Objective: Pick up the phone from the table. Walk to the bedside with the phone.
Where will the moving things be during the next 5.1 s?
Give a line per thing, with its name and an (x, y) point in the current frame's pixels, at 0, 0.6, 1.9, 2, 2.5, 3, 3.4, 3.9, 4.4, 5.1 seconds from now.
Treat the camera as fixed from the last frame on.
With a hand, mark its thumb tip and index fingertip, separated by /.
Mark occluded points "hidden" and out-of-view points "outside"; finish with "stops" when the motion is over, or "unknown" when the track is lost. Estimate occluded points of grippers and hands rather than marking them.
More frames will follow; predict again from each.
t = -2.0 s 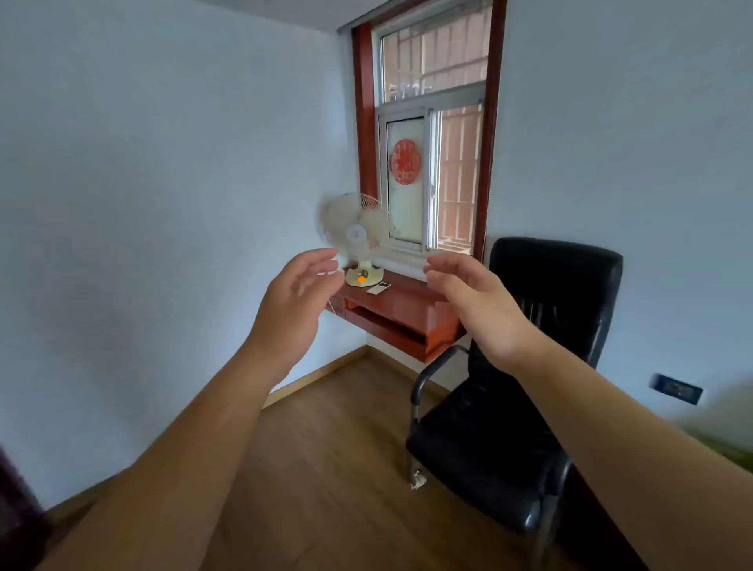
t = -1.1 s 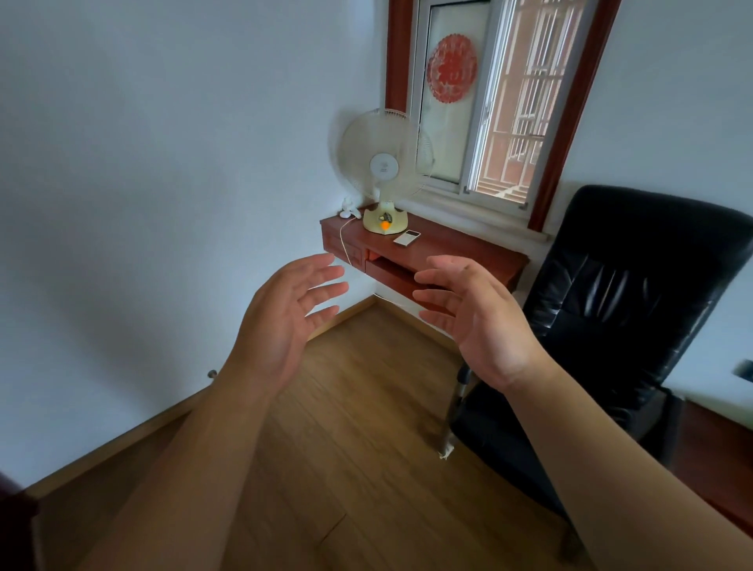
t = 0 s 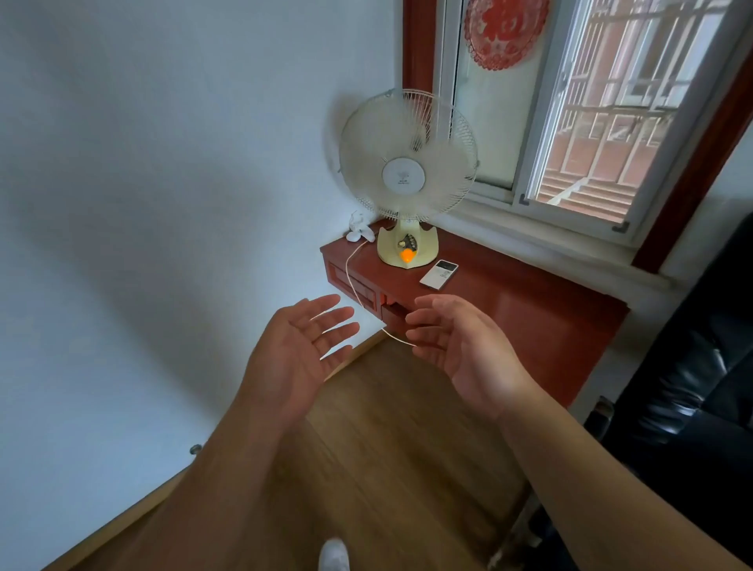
white smartphone in a patterned case: (439, 274) (439, 274) (439, 274) (439, 274) (439, 274) (444, 274) (444, 266) (443, 247) (434, 238) (499, 371)
left hand: (303, 300)/(341, 299) (330, 225)/(346, 230) (417, 253)/(423, 264) (418, 253)/(423, 267) (427, 257)/(432, 270) (437, 268)/(439, 267) (438, 262)/(440, 259) (433, 244)/(437, 239) (421, 232)/(428, 227) (479, 349)/(498, 347)
right hand: (434, 301)/(413, 303) (377, 226)/(370, 230) (449, 264)/(446, 268) (452, 266)/(449, 270) (452, 266)/(451, 272) (461, 266)/(453, 273) (466, 254)/(456, 263) (472, 229)/(464, 237) (458, 231)/(456, 235) (500, 406)/(507, 403)

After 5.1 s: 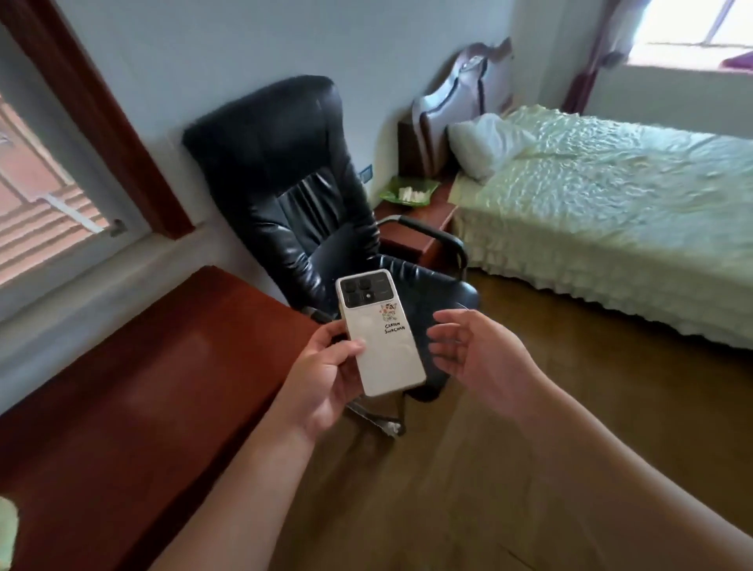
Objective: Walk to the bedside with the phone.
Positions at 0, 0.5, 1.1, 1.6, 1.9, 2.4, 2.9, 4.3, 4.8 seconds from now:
white smartphone in a patterned case: (380, 333) (741, 308) outside outside outside outside outside outside outside
left hand: (362, 347)/(359, 328) (718, 314)/(707, 294) outside outside outside outside outside outside outside
right hand: (450, 318)/(434, 319) outside outside outside outside outside outside outside outside

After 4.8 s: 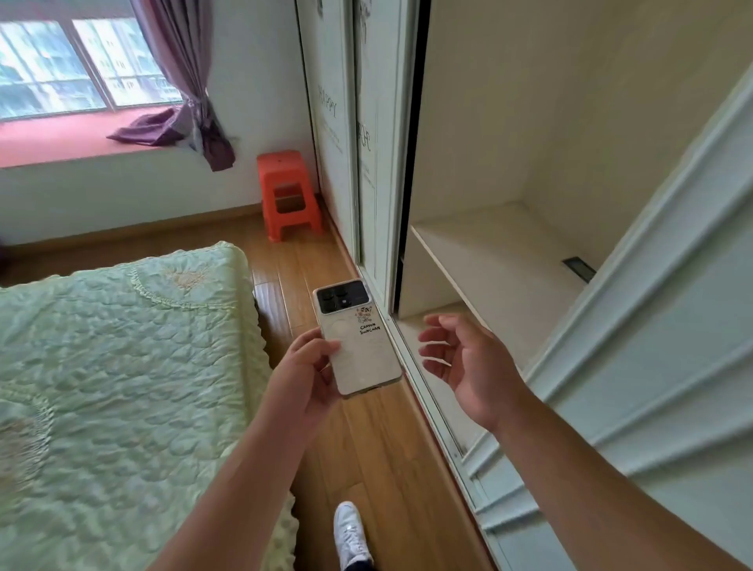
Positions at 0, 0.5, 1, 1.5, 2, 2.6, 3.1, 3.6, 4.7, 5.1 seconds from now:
white smartphone in a patterned case: (356, 337) (265, 223) (258, 180) (247, 126) (233, 116) (190, 89) (168, 73) (130, 71) outside outside
left hand: (340, 353)/(339, 332) (252, 232)/(253, 222) (250, 187)/(246, 180) (241, 131)/(236, 126) (228, 120)/(225, 118) (184, 92)/(180, 90) (165, 75)/(159, 74) (129, 72)/(122, 70) outside outside
right hand: (441, 323)/(426, 324) (318, 202)/(309, 206) (293, 158)/(285, 161) (281, 105)/(274, 110) (253, 92)/(247, 96) (214, 66)/(208, 67) (190, 51)/(184, 53) (145, 50)/(141, 52) outside outside

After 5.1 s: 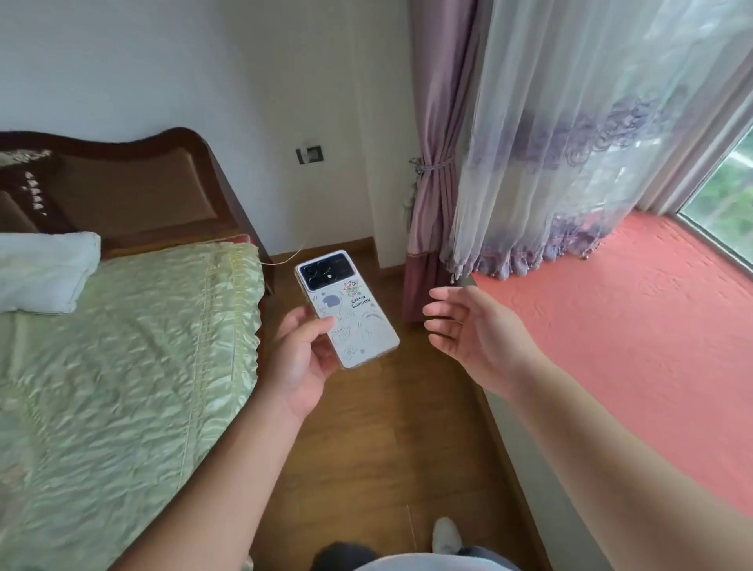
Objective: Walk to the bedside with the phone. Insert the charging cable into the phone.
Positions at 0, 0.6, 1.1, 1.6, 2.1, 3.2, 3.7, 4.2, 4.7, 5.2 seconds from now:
white smartphone in a patterned case: (346, 308) (240, 225) (142, 182) (142, 180) (149, 188) (178, 261) (175, 259) (167, 250) stops
white charging cable: (288, 259) (288, 259) (288, 259) (288, 259) (288, 259) (274, 271) (276, 230) (228, 259) (222, 253) (219, 249)
left hand: (334, 322)/(331, 302) (233, 234)/(227, 225) (140, 191)/(134, 180) (138, 182)/(135, 186) (149, 191)/(145, 190) (178, 262)/(174, 265) (175, 260)/(172, 264) (168, 252)/(163, 255) stops
right hand: (447, 295)/(429, 295) (300, 197)/(290, 205) (199, 155)/(195, 164) (193, 159)/(190, 167) (187, 170)/(188, 178) (207, 257)/(205, 257) (201, 258)/(199, 256) (188, 246)/(184, 242) stops

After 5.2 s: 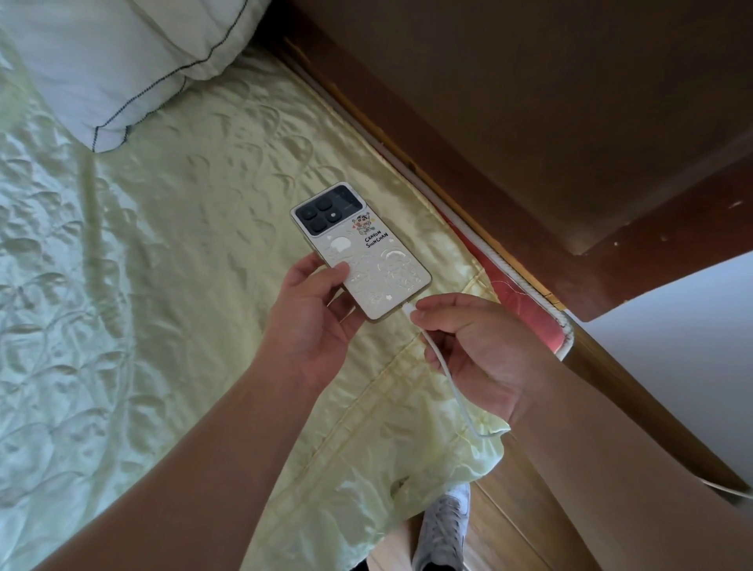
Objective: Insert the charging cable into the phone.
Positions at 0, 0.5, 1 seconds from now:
white smartphone in a patterned case: (361, 251) (367, 261) (352, 270)
left hand: (351, 271)/(340, 252) (359, 281)/(346, 264) (345, 286)/(334, 272)
right hand: (405, 326)/(412, 313) (409, 328)/(418, 316) (442, 313)/(443, 314)

